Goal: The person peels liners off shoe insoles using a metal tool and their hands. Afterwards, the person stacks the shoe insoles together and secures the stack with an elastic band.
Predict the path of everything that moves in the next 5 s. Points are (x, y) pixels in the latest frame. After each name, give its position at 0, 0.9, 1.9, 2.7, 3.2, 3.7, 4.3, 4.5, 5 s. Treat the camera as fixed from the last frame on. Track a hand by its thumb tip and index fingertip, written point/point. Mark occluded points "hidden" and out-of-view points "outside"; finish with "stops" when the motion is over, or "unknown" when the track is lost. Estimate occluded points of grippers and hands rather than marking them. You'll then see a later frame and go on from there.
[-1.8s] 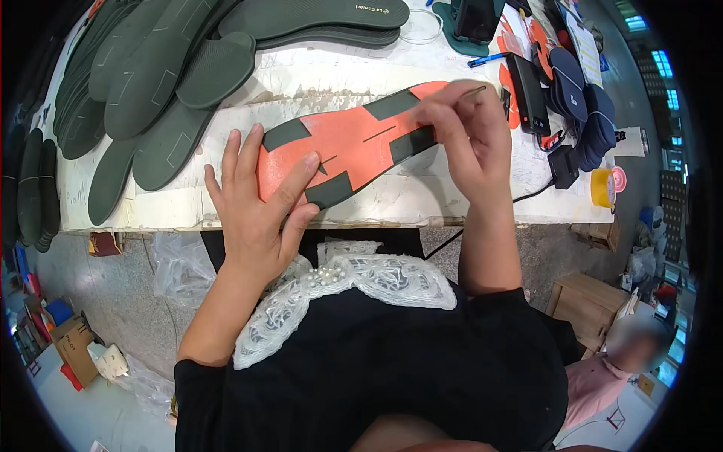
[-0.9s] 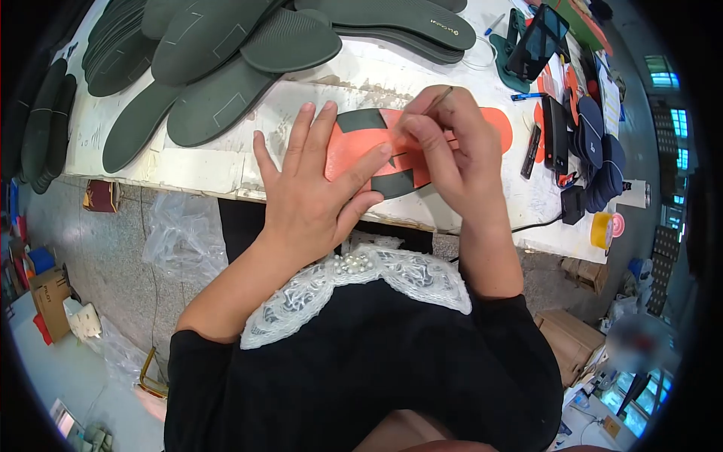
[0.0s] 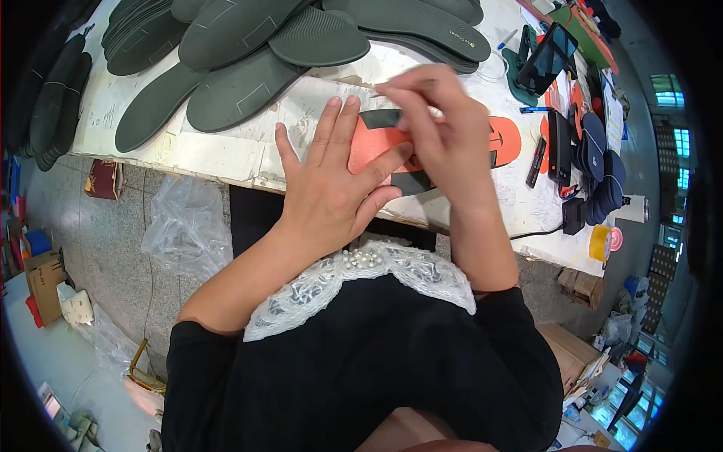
orange insole template: (390, 141) (307, 9) (432, 150) (434, 147) (413, 148) (431, 138) (329, 25) (434, 149) (438, 149)
thin silver pen tool: (409, 87) (554, 164) (488, 122) (515, 145) (426, 111) (436, 176) (557, 157) (560, 154) (532, 132)
dark green insole: (411, 181) (287, 56) (258, 24) (258, 24) (258, 24) (258, 24) hidden hidden hidden
dark green insole: hidden (418, 151) (418, 151) (412, 178) (412, 179) (406, 180) (282, 69) (258, 32) (258, 32)
left hand: (392, 191)/(400, 148) (293, 84)/(282, 33) (393, 192)/(399, 149) (391, 187)/(397, 146) (394, 190)/(401, 147) (396, 190)/(399, 143) (307, 97)/(296, 47) (389, 192)/(398, 148) (384, 188)/(393, 147)
right hand: (403, 100)/(395, 94) (547, 160)/(552, 155) (480, 127)/(478, 122) (515, 148)/(513, 145) (425, 121)/(414, 112) (422, 186)/(416, 180) (557, 153)/(558, 148) (562, 151)/(562, 146) (523, 131)/(524, 122)

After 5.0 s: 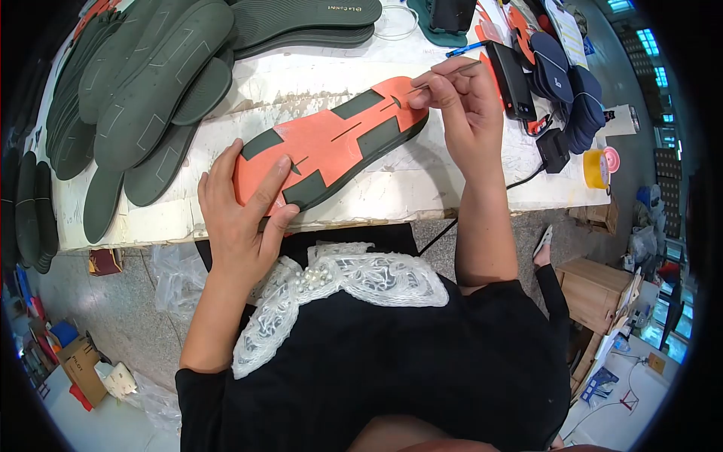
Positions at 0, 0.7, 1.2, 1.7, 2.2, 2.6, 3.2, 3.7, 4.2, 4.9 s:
orange insole template: (333, 144) (329, 148) (331, 145) (320, 152) (308, 155) (327, 143) (182, 99) (332, 154) stops
thin silver pen tool: (445, 77) (394, 80) (404, 116) (305, 112) (280, 114) (364, 157) (468, 101) (454, 98) (375, 106) (432, 119)
dark green insole: (308, 189) (308, 189) (308, 190) (313, 188) (316, 188) (316, 188) (135, 111) (161, 103) stops
left hand: (296, 205)/(288, 161) (304, 208)/(292, 161) (301, 205)/(293, 160) (302, 203)/(294, 161) (305, 202)/(294, 159) (310, 204)/(292, 156) (187, 183)/(155, 138) unknown
right hand: (432, 80)/(431, 70) (369, 99)/(364, 95) (383, 133)/(382, 128) (308, 121)/(301, 117) (276, 137)/(266, 136) (342, 186)/(333, 183) (469, 96)/(466, 92) (442, 97)/(445, 87) (359, 122)/(353, 116) (404, 132)/(402, 126)

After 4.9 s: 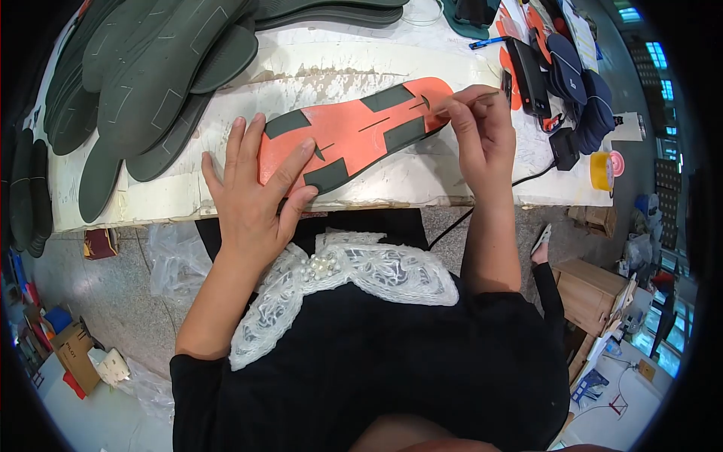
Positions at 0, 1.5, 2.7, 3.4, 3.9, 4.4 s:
thin silver pen tool: (463, 104) (372, 147) (504, 95) (396, 91) (432, 97) (425, 112)
dark green insole: (327, 175) (167, 79) stops
right hand: (433, 114)/(432, 108) (337, 178)/(325, 166) (500, 90)/(497, 85) (381, 104)/(376, 99) (410, 111)/(408, 107) (422, 113)/(418, 104)

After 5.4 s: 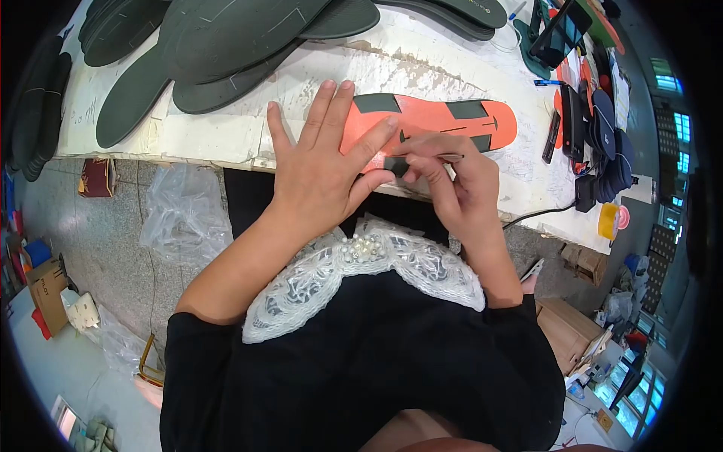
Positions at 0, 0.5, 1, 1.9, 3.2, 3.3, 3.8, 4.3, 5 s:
orange insole template: (427, 122) (334, 1) (403, 124) (400, 125) (396, 121) (409, 111) (410, 116) outside (432, 103)
thin silver pen tool: (429, 158) (553, 130) (544, 119) (487, 101) (407, 95) (399, 146) (427, 158) (516, 76) (537, 44)
dark green insole: (396, 166) (320, 49) (264, 6) stops
dark green insole: hidden (401, 155) (401, 155) (401, 155) (401, 155) (401, 155) (401, 155) outside outside
left hand: (388, 176)/(391, 120) (296, 69)/(288, 10) (369, 173)/(377, 130) (368, 171)/(373, 126) (373, 168)/(374, 115) (370, 169)/(370, 114) (371, 175)/(372, 121) (217, 6)/outside unknown
right hand: (417, 168)/(413, 163) (547, 125)/(549, 122) (535, 118)/(535, 111) (482, 107)/(479, 106) (393, 107)/(392, 102) (389, 142)/(387, 138) (437, 157)/(434, 152) (526, 84)/(521, 71) (524, 41)/(525, 34)

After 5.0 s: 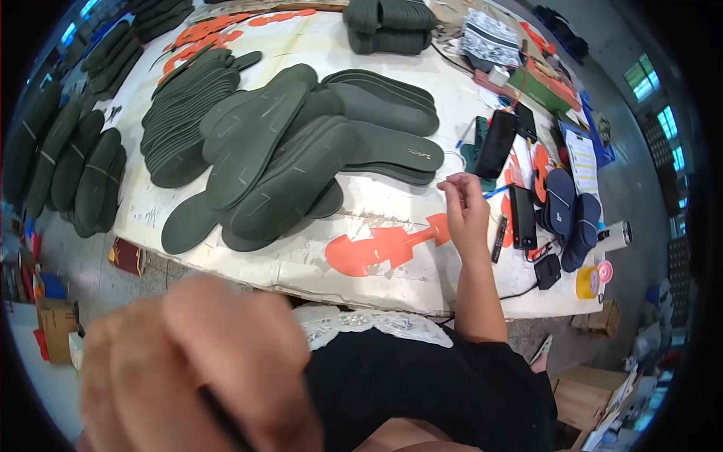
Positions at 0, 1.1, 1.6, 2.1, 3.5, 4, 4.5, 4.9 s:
thin silver pen tool: (458, 185) hidden hidden hidden (581, 395) (359, 193) (331, 201) (308, 208)
dark green insole: (258, 133) (258, 133) (258, 133) (258, 133) (258, 133) (253, 136) (243, 132) (255, 151)
dark green insole: (294, 181) (294, 181) (294, 181) (294, 181) (294, 181) (294, 181) (262, 158) (269, 175)
dark green insole with ribbed underside: (325, 201) (325, 201) (325, 201) (325, 201) (325, 201) (325, 201) (280, 228) (270, 225)
right hand: (448, 187)/(449, 181) (624, 400)/(617, 398) unknown

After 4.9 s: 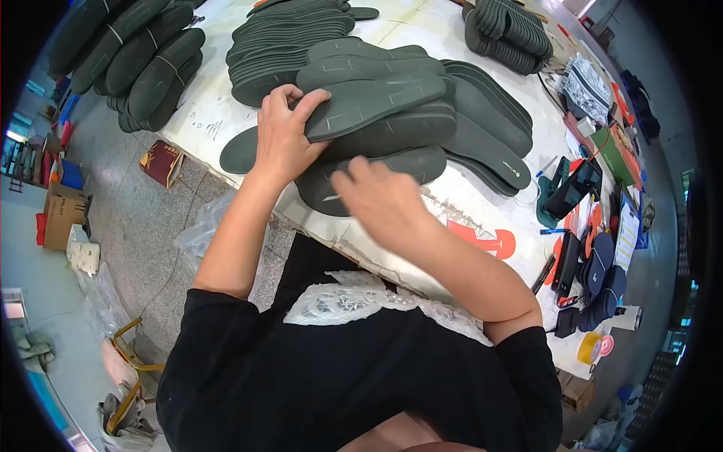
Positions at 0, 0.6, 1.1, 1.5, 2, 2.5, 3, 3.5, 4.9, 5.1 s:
thin silver pen tool: (401, 178) (368, 176) (361, 160) (379, 213) (389, 220) (387, 167) (390, 174) (399, 226) hidden (365, 186)
dark green insole: (373, 102) (383, 121) (366, 105) (361, 131) (367, 163) (321, 75) (275, 143) (312, 186) hidden hidden
dark green insole with ribbed underside: (367, 181) (359, 203) (354, 195) (355, 221) (356, 220) (363, 170) (366, 188) (375, 239) (338, 249) (347, 216)
dark green insole: (333, 176) (333, 176) (350, 158) (358, 151) (370, 140) (382, 129) (375, 142) (386, 197) (348, 198) hidden
dark green insole: (241, 151) (241, 151) (241, 151) (223, 157) (272, 205) (281, 185) (279, 209) hidden hidden hidden
left hand: (333, 142)/(327, 93) (343, 144)/(326, 88) (320, 122)/(304, 83) (315, 156)/(305, 105) (323, 168)/(305, 108) (254, 92)/(231, 70) (242, 191)/(198, 160) (272, 221)/(258, 199) (300, 202)/(296, 147) (324, 179)/(319, 129)
right hand: (361, 198)/(357, 186) (385, 225)/(374, 177) (377, 213)/(368, 159) (384, 222)/(374, 191) (393, 226)/(390, 205) (396, 177)/(393, 157) (407, 176)/(388, 157) (411, 226)/(408, 218) (396, 241)/(380, 218) (388, 219)/(367, 167)

